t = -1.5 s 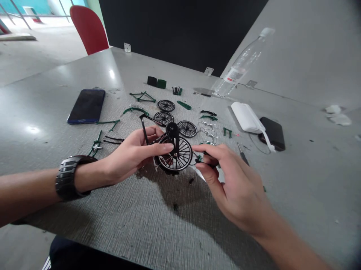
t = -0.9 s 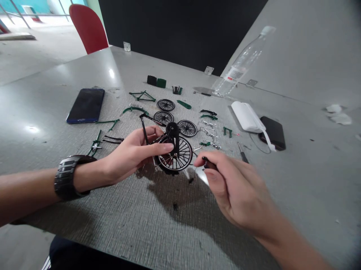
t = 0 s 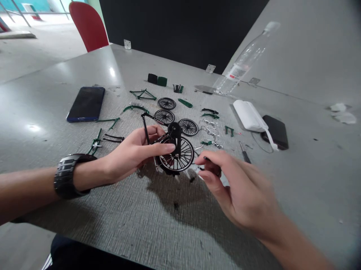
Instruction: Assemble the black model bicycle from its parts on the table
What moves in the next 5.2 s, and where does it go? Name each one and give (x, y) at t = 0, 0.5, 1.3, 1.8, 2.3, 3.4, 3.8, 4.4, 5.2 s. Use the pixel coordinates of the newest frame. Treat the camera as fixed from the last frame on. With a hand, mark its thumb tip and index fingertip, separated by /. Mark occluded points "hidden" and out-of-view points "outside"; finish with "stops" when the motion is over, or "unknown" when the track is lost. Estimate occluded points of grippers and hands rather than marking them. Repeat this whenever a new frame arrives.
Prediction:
black model bicycle frame with rear wheel: (172, 147) (172, 148) (176, 157) (175, 156) (176, 158) (176, 162) (175, 161) (175, 160) (175, 155)
left hand: (179, 146)/(171, 140) (178, 146)/(171, 141) (184, 163)/(178, 154) (182, 161)/(177, 152) (182, 167)/(177, 155) (181, 171)/(178, 159) (181, 170)/(177, 160) (180, 170)/(177, 159) (181, 165)/(178, 153)
right hand: (202, 171)/(198, 162) (201, 168)/(192, 150) (196, 177)/(187, 170) (196, 177)/(186, 171) (194, 180)/(184, 175) (190, 183)/(182, 179) (190, 182)/(182, 179) (193, 181)/(183, 176) (211, 166)/(202, 168)

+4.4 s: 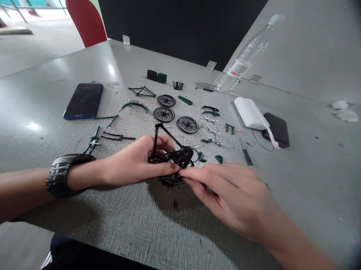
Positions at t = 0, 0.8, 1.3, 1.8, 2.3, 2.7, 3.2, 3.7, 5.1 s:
black model bicycle frame with rear wheel: (175, 158) (175, 153) (169, 145) (169, 144) (169, 144) (169, 145) (175, 187) (176, 195) (174, 140)
small black forked stay piece: hidden (210, 159) (211, 159) (196, 164) (200, 159) (212, 138) (192, 149) (194, 151) hidden
left hand: (180, 169)/(177, 157) (181, 163)/(178, 151) (177, 141)/(171, 138) (176, 140)/(170, 137) (177, 144)/(166, 136) (178, 162)/(173, 143) (162, 181)/(185, 184) (177, 188)/(179, 204) (178, 135)/(170, 139)
right hand: (193, 180)/(183, 175) (212, 164)/(202, 166) (214, 164)/(206, 169) (199, 173)/(199, 173) (202, 167)/(203, 166) (211, 147)/(212, 147) (204, 152)/(196, 150) (191, 173)/(189, 174) (203, 161)/(202, 156)

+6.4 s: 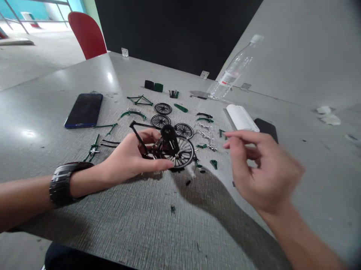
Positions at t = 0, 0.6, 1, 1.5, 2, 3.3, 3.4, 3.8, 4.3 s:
black model bicycle frame with rear wheel: (169, 145) (161, 134) (162, 135) (163, 137) (163, 137) (161, 134) (164, 137) (168, 149) (168, 149)
small black forked stay piece: hidden (195, 155) (203, 152) stops
thin black ring: (185, 158) (185, 158) (191, 153) stops
left hand: (176, 165)/(166, 149) (174, 149)/(158, 139) (173, 149)/(157, 141) (174, 152)/(158, 143) (174, 152)/(159, 144) (172, 147)/(158, 140) (173, 152)/(160, 144) (175, 166)/(169, 151) (175, 166)/(168, 152)
right hand: (228, 143)/(222, 138) (200, 158)/(197, 156) (209, 151)/(207, 152) (205, 159)/(202, 159) (203, 162)/(202, 165) (198, 163)/(196, 156) (196, 165)/(193, 155) (193, 170)/(189, 158) (192, 171)/(189, 161)

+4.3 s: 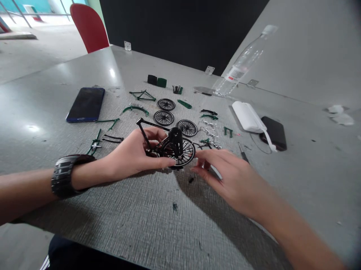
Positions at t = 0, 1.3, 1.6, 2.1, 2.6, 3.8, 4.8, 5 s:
black model bicycle frame with rear wheel: (171, 146) (173, 155) (174, 157) stops
left hand: (178, 163)/(171, 149) (178, 171)/(174, 157) (177, 172)/(174, 159) (176, 172)/(174, 160) (174, 174)/(174, 162) (175, 173)/(172, 162) stops
right hand: (196, 168)/(192, 158) (194, 174)/(192, 175) (193, 177)/(191, 177) (192, 177)/(191, 176) (192, 179)/(191, 177) (193, 184)/(193, 180) (194, 187)/(190, 179) (194, 190)/(192, 184)

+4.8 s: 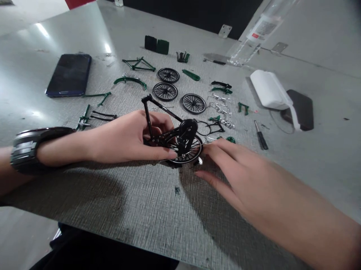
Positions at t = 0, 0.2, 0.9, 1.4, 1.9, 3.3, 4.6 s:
black model bicycle frame with rear wheel: (179, 137) (179, 137) (181, 140) (181, 140) (182, 141) (184, 147) (183, 146)
left hand: (179, 156)/(175, 145) (177, 156)/(175, 145) (178, 158)/(175, 147) (177, 157)/(178, 145) (181, 155)/(180, 134) (179, 162)/(178, 160) (176, 154)/(186, 148)
right hand: (201, 170)/(197, 162) (201, 174)/(198, 166) (193, 167)/(200, 151) (215, 151)/(205, 146) (211, 151)/(202, 138) (212, 148)/(208, 142) (208, 149)/(203, 152)

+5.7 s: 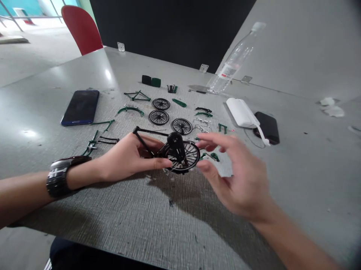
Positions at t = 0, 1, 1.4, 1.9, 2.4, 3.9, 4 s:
black model bicycle frame with rear wheel: (174, 150) (176, 154) (174, 146) (173, 150) (173, 157) (169, 141) (169, 142)
thin silver wire stay: (192, 146) (192, 151) (191, 151) (183, 160) (181, 172) (180, 151) (181, 150)
left hand: (174, 165)/(171, 163) (174, 165)/(171, 169) (171, 150)/(169, 160) (171, 151)/(169, 162) (172, 157)/(171, 171) (168, 138)/(166, 151) (167, 138)/(166, 151)
right hand: (197, 157)/(198, 138) (198, 156)/(199, 150) (203, 153)/(202, 151) (198, 165)/(180, 166) (195, 172)/(179, 179) (189, 161)/(182, 153) (189, 159)/(185, 151)

